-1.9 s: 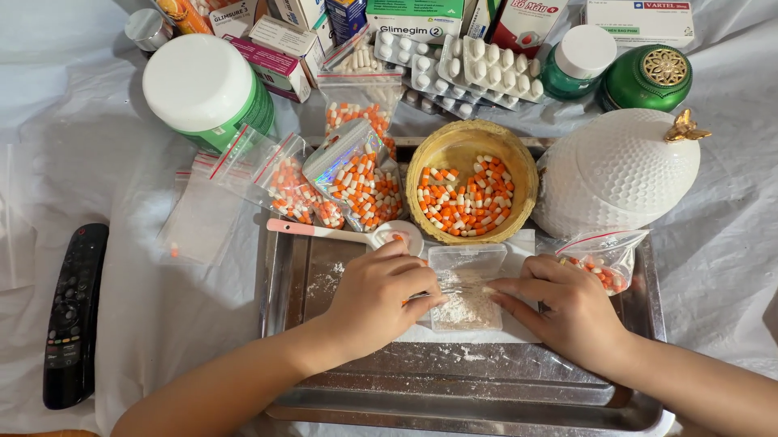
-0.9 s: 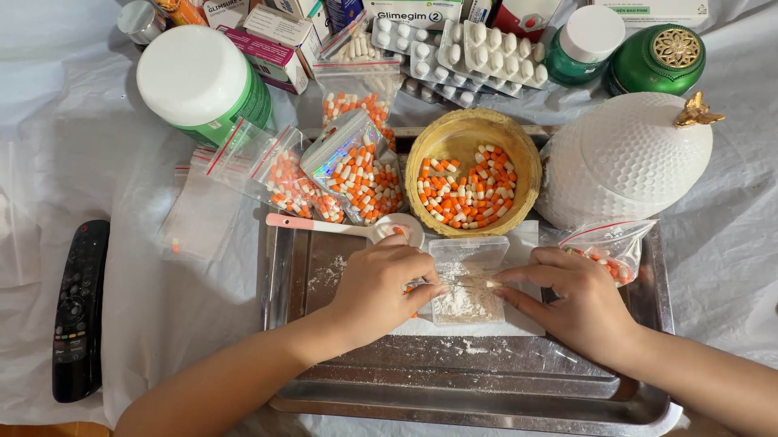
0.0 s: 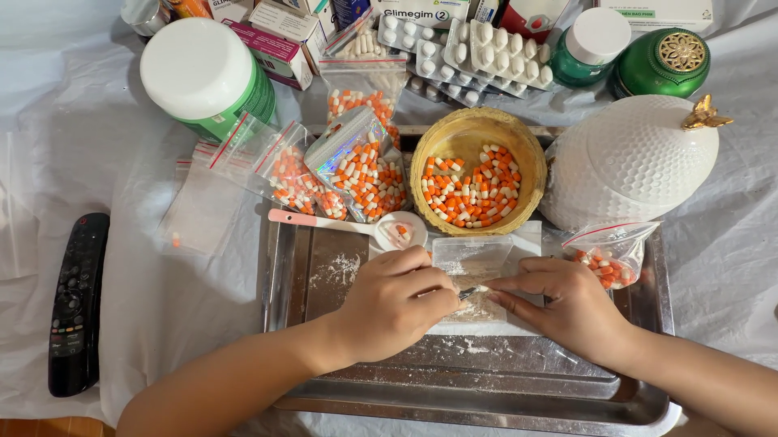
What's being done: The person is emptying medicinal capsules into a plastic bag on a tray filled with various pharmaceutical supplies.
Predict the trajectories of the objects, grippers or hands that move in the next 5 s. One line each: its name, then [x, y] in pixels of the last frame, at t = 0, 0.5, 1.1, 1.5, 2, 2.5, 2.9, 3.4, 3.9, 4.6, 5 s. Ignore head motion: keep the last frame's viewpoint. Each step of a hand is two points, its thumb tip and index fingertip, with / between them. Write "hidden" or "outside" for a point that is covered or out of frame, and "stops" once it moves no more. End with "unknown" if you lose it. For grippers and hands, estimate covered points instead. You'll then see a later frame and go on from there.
metal tweezers: [459, 294] [417, 283] [418, 278] [459, 291] [423, 284] [418, 283] [419, 285] [420, 286] [414, 281] [415, 280] [422, 287]
left hand: [453, 306]/[448, 305] [445, 294]/[420, 283] [445, 290]/[422, 281] [458, 304]/[441, 298] [444, 289]/[427, 282] [442, 291]/[418, 282] [443, 295]/[419, 286] [449, 296]/[424, 288] [441, 293]/[417, 286] [442, 290]/[419, 282] [454, 299]/[427, 288]

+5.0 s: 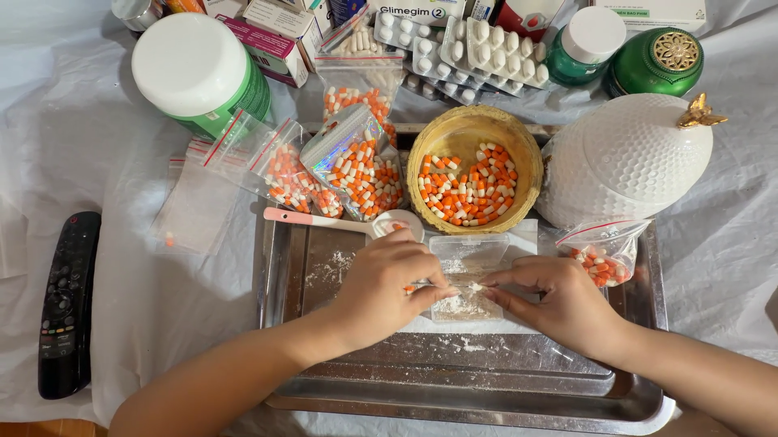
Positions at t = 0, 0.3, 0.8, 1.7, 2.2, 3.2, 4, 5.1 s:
metal tweezers: [422, 284] [455, 290] [412, 279] [415, 276] [422, 281] [418, 279] [456, 286] [413, 272]
left hand: [453, 296]/[427, 285] [443, 305]/[441, 302] [434, 287]/[414, 279] [442, 287]/[418, 279] [450, 290]/[429, 282] [446, 290]/[420, 281] [444, 302]/[442, 299] [436, 284]/[416, 275]

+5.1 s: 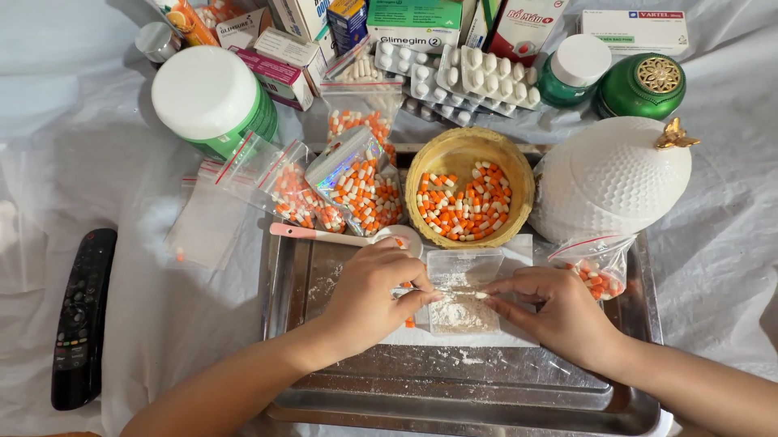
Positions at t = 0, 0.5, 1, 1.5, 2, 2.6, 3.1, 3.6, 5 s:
metal tweezers: [416, 289] [448, 297] [417, 290] [412, 291] [415, 296] [415, 298] [450, 301] [420, 308] [420, 298]
left hand: [438, 300]/[418, 292] [448, 309]/[433, 304] [443, 300]/[424, 292] [438, 301]/[415, 293] [437, 307]/[418, 300] [443, 309]/[420, 300] [449, 311]/[431, 303] [444, 322]/[424, 312] [440, 309]/[427, 296]

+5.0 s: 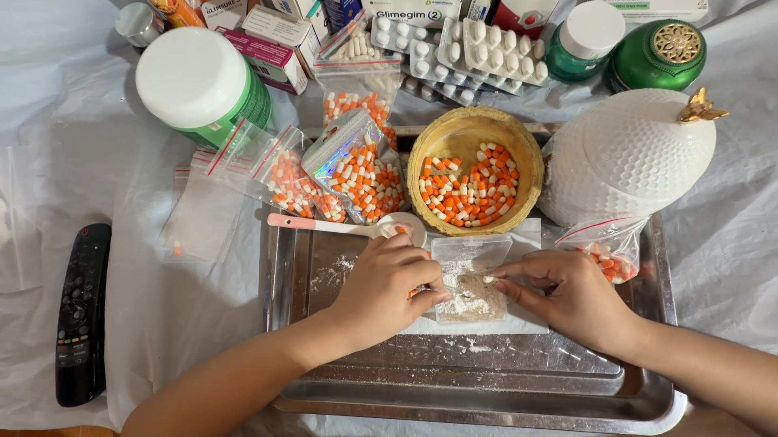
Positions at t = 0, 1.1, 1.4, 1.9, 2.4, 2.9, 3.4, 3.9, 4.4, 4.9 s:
metal tweezers: [423, 288] [462, 293] [469, 304] [478, 328] [469, 324] [424, 310] [417, 299] [437, 318] [419, 298] [420, 293]
white capsule half: [489, 279] [485, 285] [486, 283] [491, 304] [490, 307] [494, 300] [495, 293] stops
left hand: [444, 298]/[430, 286] [453, 302]/[445, 308] [459, 327]/[446, 327] [457, 357]/[454, 348] [451, 345]/[447, 342] [454, 321]/[433, 310] [446, 309]/[422, 299] [451, 325]/[437, 314] [444, 308]/[425, 301] [444, 302]/[426, 294]
right hand: [502, 290]/[495, 273] [502, 295]/[494, 278] [509, 298]/[507, 289] [501, 315]/[507, 307] [503, 321]/[497, 305] [508, 314]/[496, 293] [507, 308]/[502, 292] [509, 307]/[499, 287] [505, 314]/[495, 291] [505, 306]/[495, 285]

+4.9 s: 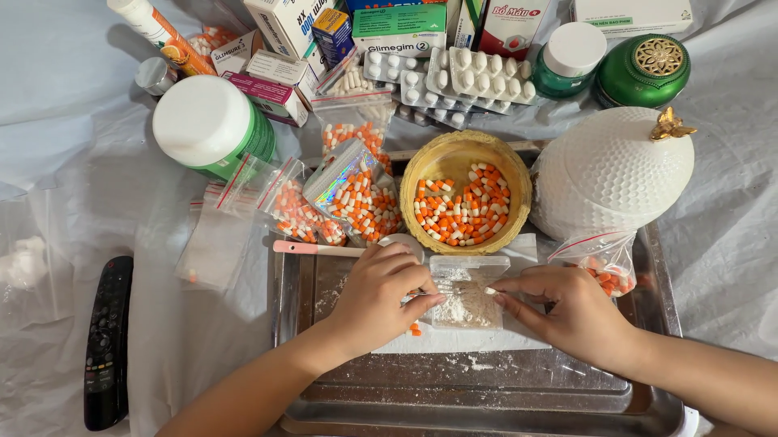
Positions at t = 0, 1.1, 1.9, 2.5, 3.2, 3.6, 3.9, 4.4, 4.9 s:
metal tweezers: [417, 294] [423, 302] [411, 295] [423, 294] [420, 298] [421, 297] [421, 302] [441, 317] [468, 315]
white capsule half: [490, 290] [482, 299] [489, 294] [488, 292] [488, 296] [491, 292] [493, 297] [489, 309] [486, 301]
left hand: [441, 302]/[423, 295] [448, 310]/[425, 303] [431, 302]/[415, 294] [445, 305]/[427, 298] [449, 308]/[426, 301] [449, 305]/[423, 300] [450, 310]/[425, 305] [458, 326]/[441, 322] [464, 335]/[457, 332]

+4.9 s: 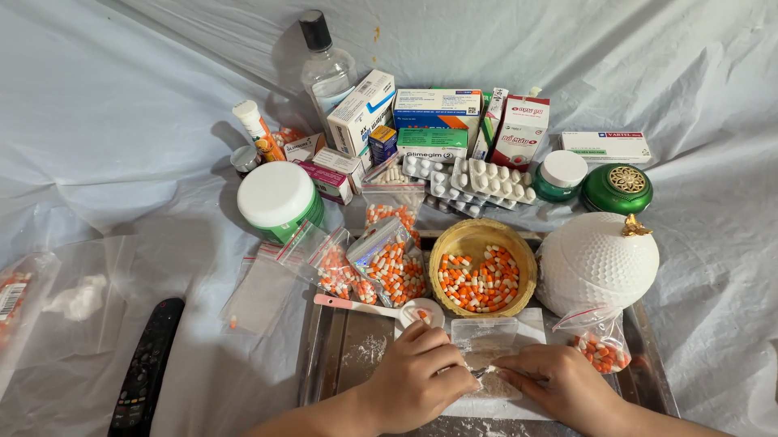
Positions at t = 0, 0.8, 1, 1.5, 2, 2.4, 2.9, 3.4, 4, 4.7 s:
metal tweezers: [474, 373] [473, 401] [483, 405] [490, 402] [476, 416] stops
white capsule half: [491, 369] [497, 369] [497, 368] [499, 363] [504, 353] [497, 350] [495, 350] [494, 351] [493, 354] [495, 364]
orange capsule half: hidden [408, 345] [408, 345] [408, 345] [408, 345] hidden hidden hidden [444, 363] [485, 358]
left hand: [470, 391]/[464, 386] [458, 433]/[455, 424] [466, 420]/[465, 419] outside/[465, 434] [376, 342]/[393, 326] [394, 350]/[393, 344] [389, 345]/[386, 343] [390, 343]/[388, 339] [443, 374]/[445, 365] [477, 361]/[491, 350]
right hand: [507, 381]/[498, 362] [506, 382]/[503, 363] [509, 379]/[503, 361] [512, 373]/[504, 357] [514, 364]/[508, 351] [506, 359]/[502, 348] [504, 360]/[500, 349] [503, 361]/[497, 347] [505, 364]/[496, 349] [507, 373]/[500, 363]

